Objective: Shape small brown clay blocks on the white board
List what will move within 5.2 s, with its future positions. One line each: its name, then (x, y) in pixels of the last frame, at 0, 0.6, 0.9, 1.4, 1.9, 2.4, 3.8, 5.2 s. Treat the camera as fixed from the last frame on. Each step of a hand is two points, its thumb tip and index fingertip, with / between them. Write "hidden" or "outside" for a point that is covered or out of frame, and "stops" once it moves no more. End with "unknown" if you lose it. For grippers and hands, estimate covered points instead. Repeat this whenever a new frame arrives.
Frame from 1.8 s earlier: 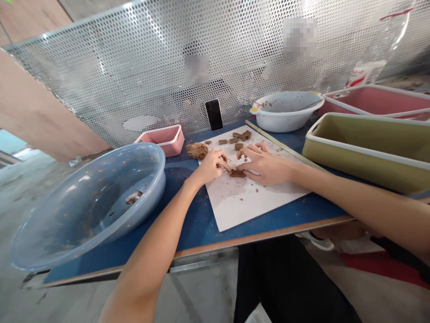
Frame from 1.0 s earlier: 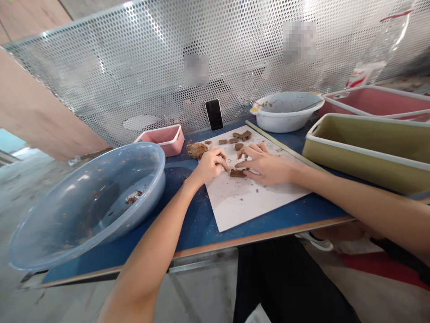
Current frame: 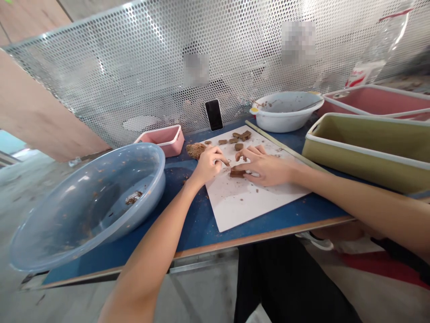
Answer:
left hand: (216, 163)/(229, 167) (215, 161)/(229, 161) (216, 162)/(230, 165) (220, 161)/(226, 157) (217, 146)/(214, 152) (205, 145)/(207, 149) (217, 157)/(218, 153) (220, 153)/(225, 148)
right hand: (245, 173)/(233, 173) (254, 168)/(239, 169) (253, 162)/(243, 169) (250, 161)/(243, 168) (247, 161)/(242, 167) (247, 161)/(242, 166) (245, 161)/(238, 164) (306, 115)/(316, 114)

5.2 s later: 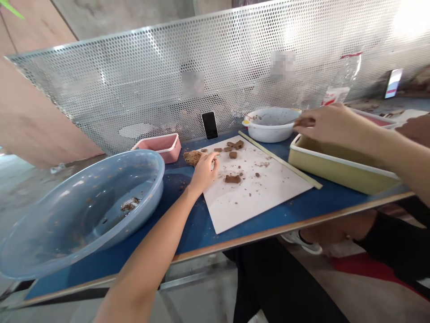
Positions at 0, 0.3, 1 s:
left hand: (216, 160)/(221, 156) (214, 162)/(220, 157) (205, 148)/(215, 152)
right hand: (290, 128)/(298, 128) (306, 135)/(323, 143) (238, 150)/(240, 150)

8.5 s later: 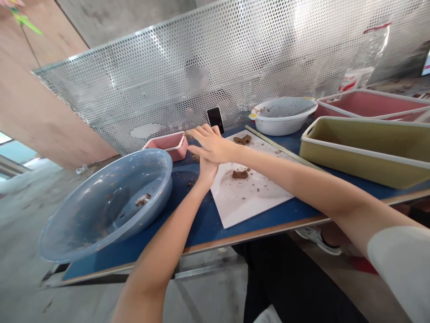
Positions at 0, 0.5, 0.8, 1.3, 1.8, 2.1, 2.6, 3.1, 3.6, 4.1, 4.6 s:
brown clay lump: hidden hidden hidden (217, 153) (238, 153) (245, 154) (245, 156) (247, 155) (249, 156) (246, 157) (249, 153)
right hand: (187, 148)/(183, 138) (199, 141)/(197, 139) (201, 143)/(199, 143) (214, 161)/(213, 158) (233, 157)/(234, 155) (238, 158)/(235, 154) (238, 159)/(233, 158) (238, 157)/(234, 155) (239, 159)/(234, 154) (240, 159)/(235, 157) (239, 156)/(238, 155)

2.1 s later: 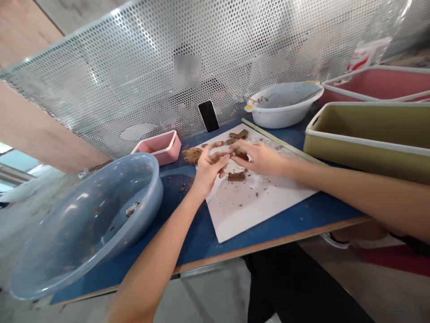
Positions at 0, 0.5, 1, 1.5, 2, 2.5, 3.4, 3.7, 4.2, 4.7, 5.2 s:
brown clay lump: (240, 154) (241, 157) (243, 155) (246, 156) (243, 157) (245, 153) (245, 155) (245, 147) (245, 149) (244, 153) (248, 159)
small brown clay piece: (218, 156) (217, 158) (217, 159) (217, 160) (218, 160) (216, 158) (198, 155) (199, 155) (200, 155) stops
left hand: (233, 154)/(221, 146) (234, 157)/(220, 147) (234, 156)/(222, 150) (235, 157)/(221, 150) (237, 159)/(220, 150) (235, 155)/(218, 149) (215, 151)/(202, 151) (215, 151)/(203, 152) stops
right hand: (232, 159)/(230, 155) (233, 161)/(228, 159) (233, 159)/(229, 156) (234, 160)/(228, 154) (235, 160)/(230, 157) (233, 158)/(233, 155) (236, 142)/(246, 153) (230, 152)/(235, 155) (230, 156)/(236, 155) (233, 159)/(234, 161) (235, 167)/(233, 166)

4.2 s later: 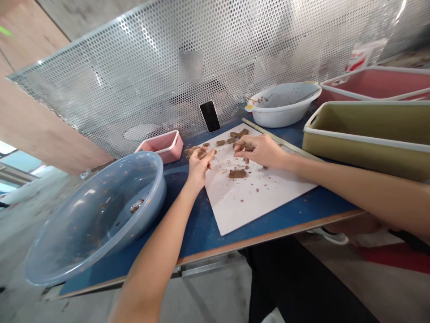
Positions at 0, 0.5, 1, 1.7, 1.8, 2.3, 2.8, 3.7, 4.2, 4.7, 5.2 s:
brown clay lump: (246, 147) (245, 151) (248, 157) (254, 158) (254, 159) (247, 153) (246, 157) (245, 157) (245, 154) (246, 158) (247, 158)
right hand: (231, 153)/(237, 153) (234, 156)/(235, 158) (236, 164)/(234, 163) (246, 169)/(244, 167) (246, 168)/(244, 166) (245, 170)/(244, 173) (245, 172)/(241, 176) (243, 174)/(244, 175) (244, 173)/(243, 172) (244, 174)/(244, 176) (243, 172)/(245, 176)

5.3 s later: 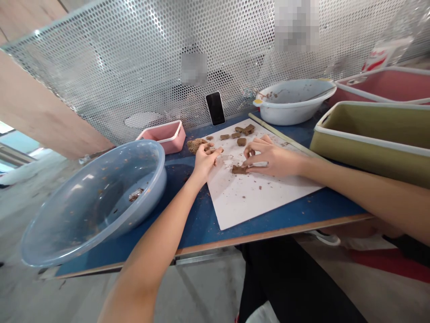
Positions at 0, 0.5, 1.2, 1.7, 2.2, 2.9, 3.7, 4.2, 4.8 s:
small brown clay piece: (209, 149) (209, 149) (209, 149) (209, 149) (217, 155) (221, 151) (219, 152) hidden hidden
left hand: (224, 147)/(212, 146) (224, 148)/(212, 146) (221, 148)/(212, 146) (223, 148)/(212, 146) (222, 145)/(221, 141) (240, 147)/(230, 135) (227, 155)/(224, 137) (226, 159)/(227, 144) (225, 153)/(227, 147)
right hand: (247, 168)/(246, 169) (252, 170)/(250, 173) (252, 172)/(246, 171) (251, 170)/(244, 170) (248, 162)/(240, 157) (240, 155)/(237, 149) (246, 156)/(242, 154) (278, 127)/(274, 128) unknown

